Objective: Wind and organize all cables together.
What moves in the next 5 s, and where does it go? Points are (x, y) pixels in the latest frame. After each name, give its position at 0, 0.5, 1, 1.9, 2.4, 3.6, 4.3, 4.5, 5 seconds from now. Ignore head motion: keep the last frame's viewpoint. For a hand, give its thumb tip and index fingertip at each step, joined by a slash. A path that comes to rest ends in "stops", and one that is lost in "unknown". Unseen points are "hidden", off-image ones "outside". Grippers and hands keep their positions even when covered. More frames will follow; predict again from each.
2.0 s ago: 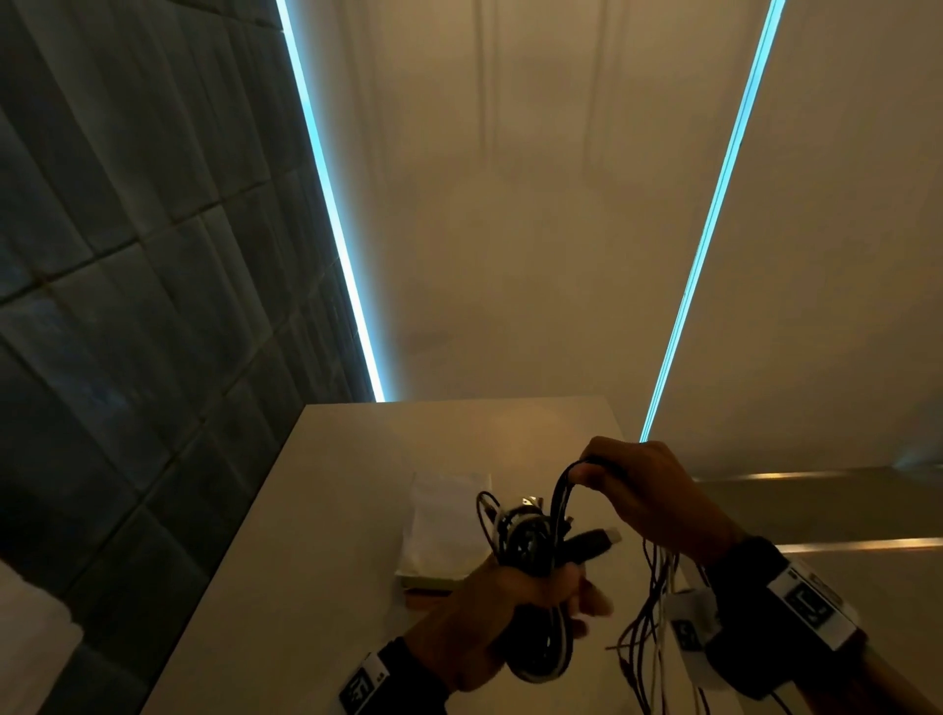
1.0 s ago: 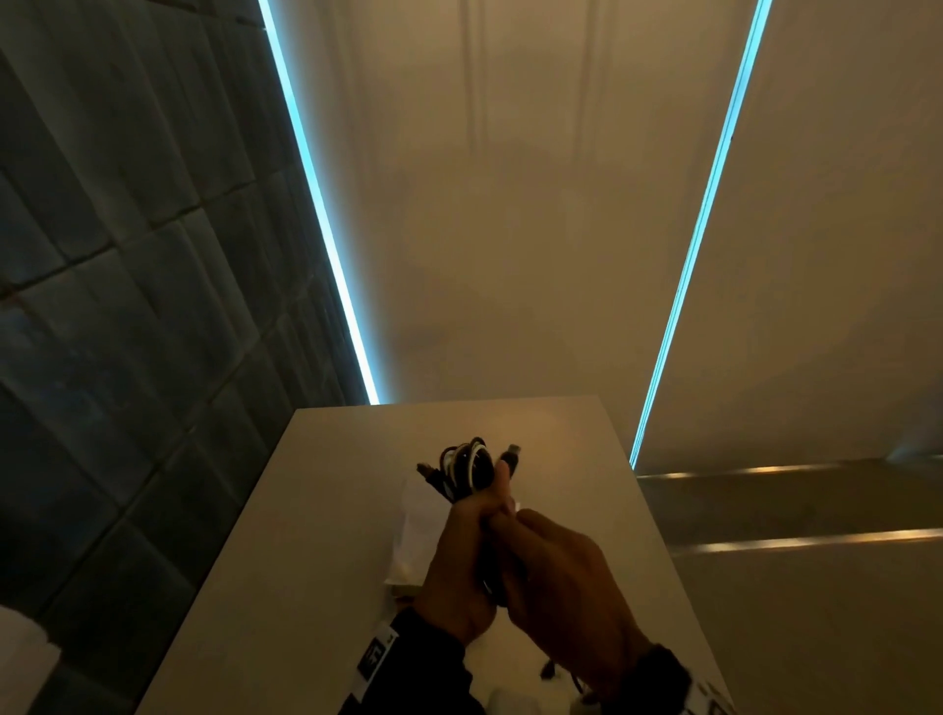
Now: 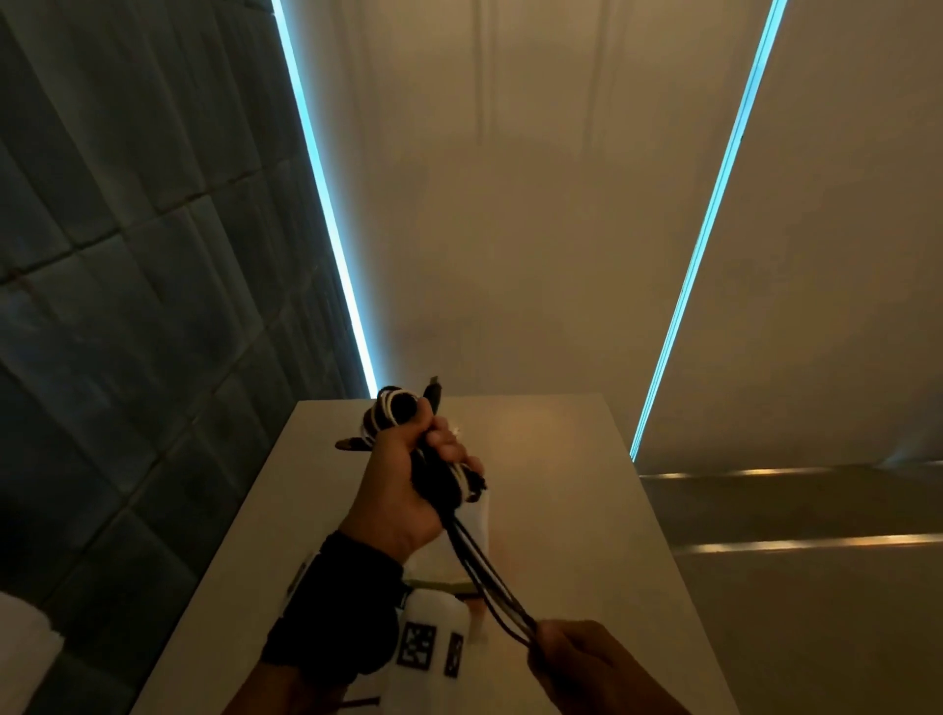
bundle of black and white cables: (420, 454) (475, 539) (509, 549) (456, 538) (493, 516) (467, 563) (477, 576) (456, 564) (477, 573)
left hand: (433, 401)/(442, 422) (524, 541)/(541, 541) (552, 582)/(568, 546) (504, 507)/(488, 538) (534, 497)/(555, 505) (511, 522)/(522, 525) (517, 569)/(510, 578) (503, 535)/(494, 560) (497, 571)/(505, 581)
right hand: (544, 652)/(535, 679) (584, 500)/(597, 518) (552, 494)/(558, 506) (618, 555)/(594, 582) (505, 570)/(500, 525) (587, 505)/(598, 544) (548, 484)/(572, 525) (578, 504)/(608, 548) (481, 549)/(486, 538)

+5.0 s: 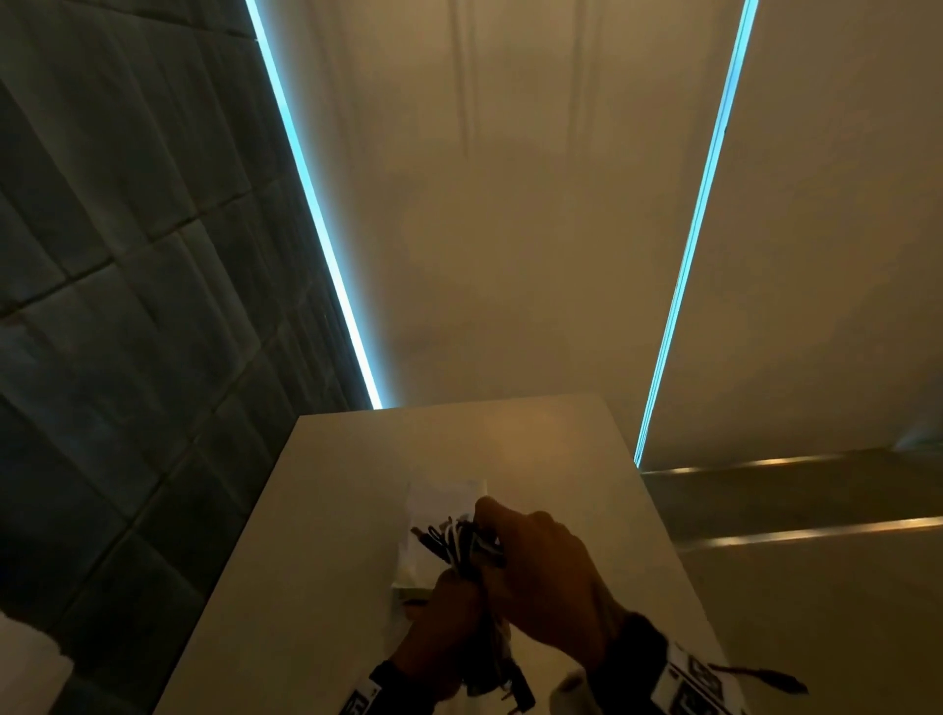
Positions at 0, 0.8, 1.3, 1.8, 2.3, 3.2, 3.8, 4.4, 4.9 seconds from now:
bundle of black and white cables: (471, 578) (448, 543) (427, 519) (477, 577) (471, 591) (458, 562) (402, 546) (464, 572) (458, 597)
left hand: (494, 574)/(502, 584) (473, 511)/(484, 517) (459, 480)/(434, 504) (514, 578)/(522, 557) (533, 581)/(515, 580) (492, 517)/(513, 509) (432, 513)/(405, 542) (512, 586)/(506, 549) (513, 591)/(506, 593)
right hand: (474, 554)/(477, 542) (482, 576)/(469, 537) (488, 619)/(498, 675) (510, 514)/(527, 544) (510, 520)/(527, 531) (473, 525)/(463, 537) (470, 586)/(455, 600) (499, 524)/(512, 550) (489, 514)/(504, 536)

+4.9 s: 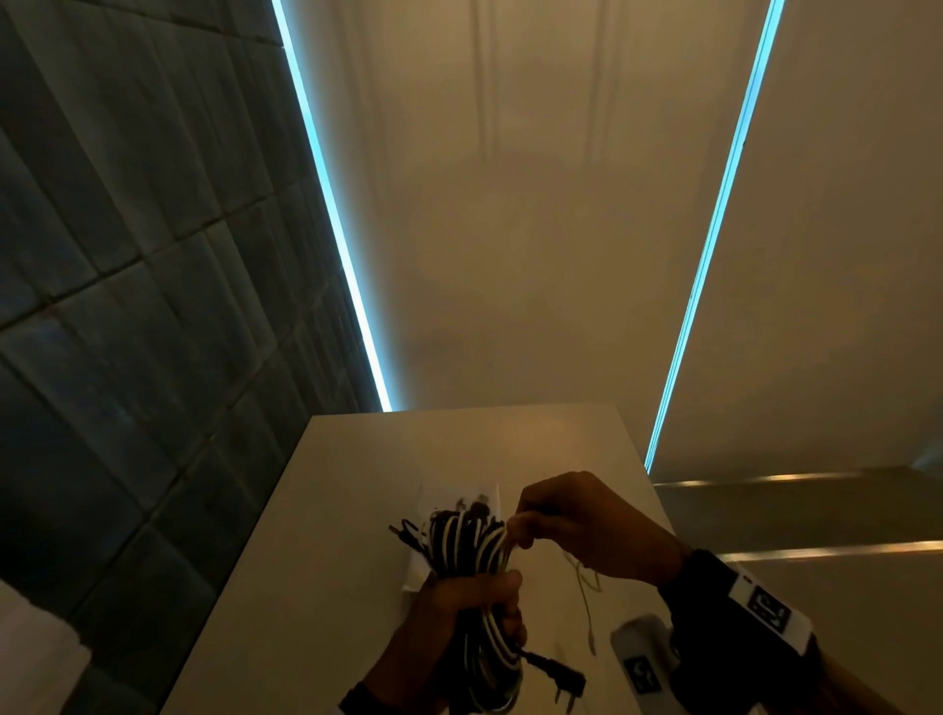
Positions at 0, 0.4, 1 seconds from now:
bundle of black and white cables: (476, 601) (425, 591) (476, 569)
left hand: (533, 597)/(523, 599) (475, 585)/(462, 574) (516, 536)/(530, 546)
right hand: (508, 519)/(522, 542) (576, 514)/(565, 535) (491, 580)/(481, 587)

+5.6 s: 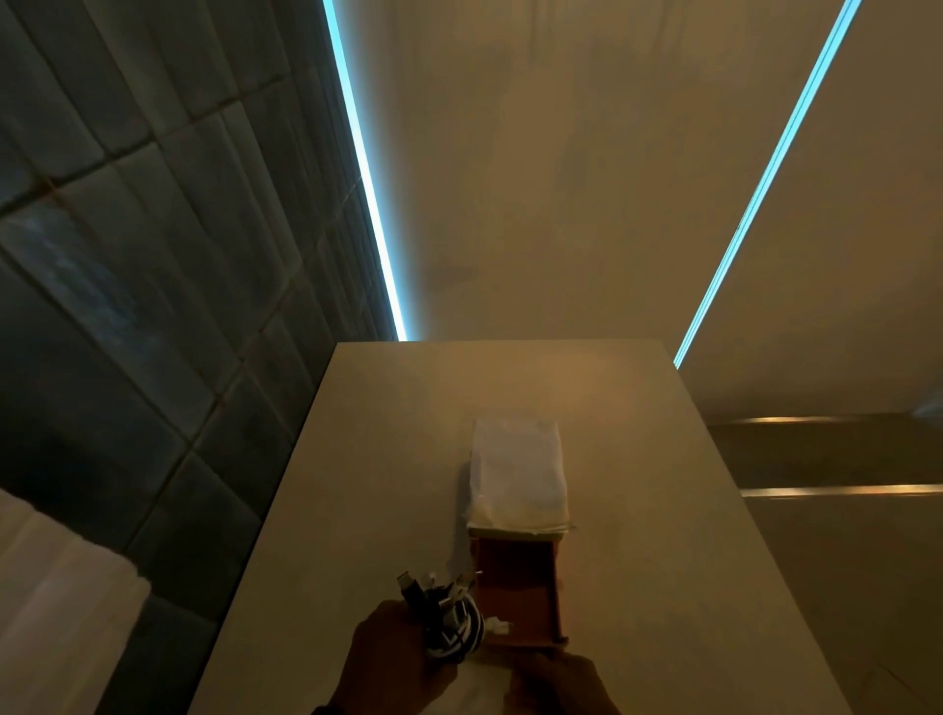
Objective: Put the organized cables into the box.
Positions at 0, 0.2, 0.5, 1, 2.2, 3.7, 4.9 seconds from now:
bundle of black and white cables: hidden (486, 651) (514, 671) (533, 624) (513, 589) stops

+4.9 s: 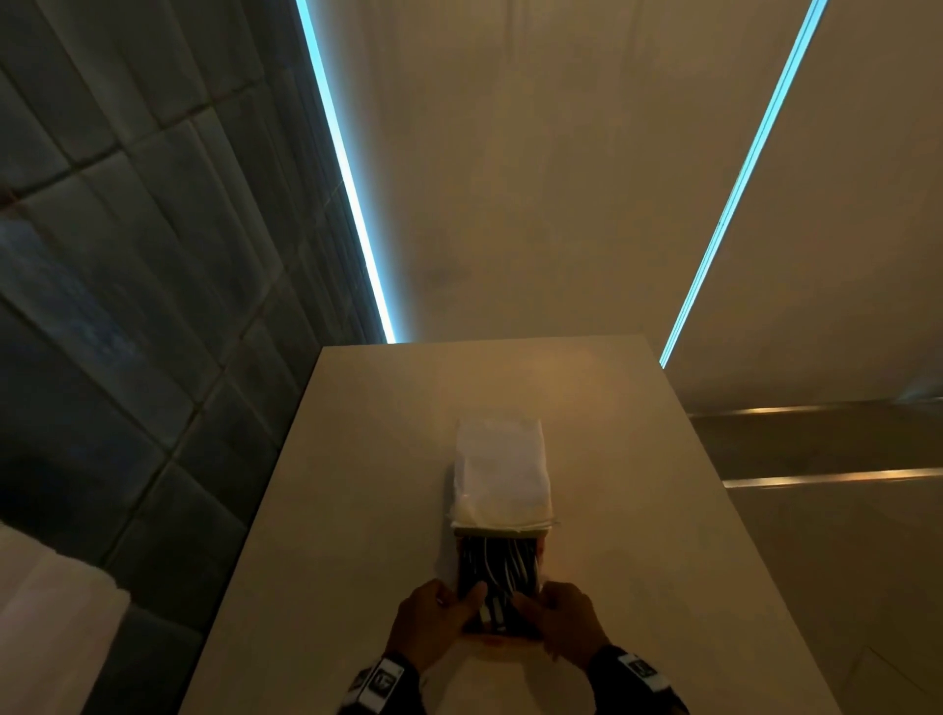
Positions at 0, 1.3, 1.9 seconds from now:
bundle of black and white cables: (498, 581) (502, 545) (502, 545)
reddish-brown box drawer: (498, 591) (503, 556) (501, 550)
left hand: (485, 588)/(453, 613) (492, 564)/(454, 531) (493, 549)/(468, 526)
right hand: (513, 596)/(540, 618) (522, 571)/(545, 543) (519, 558)/(532, 529)

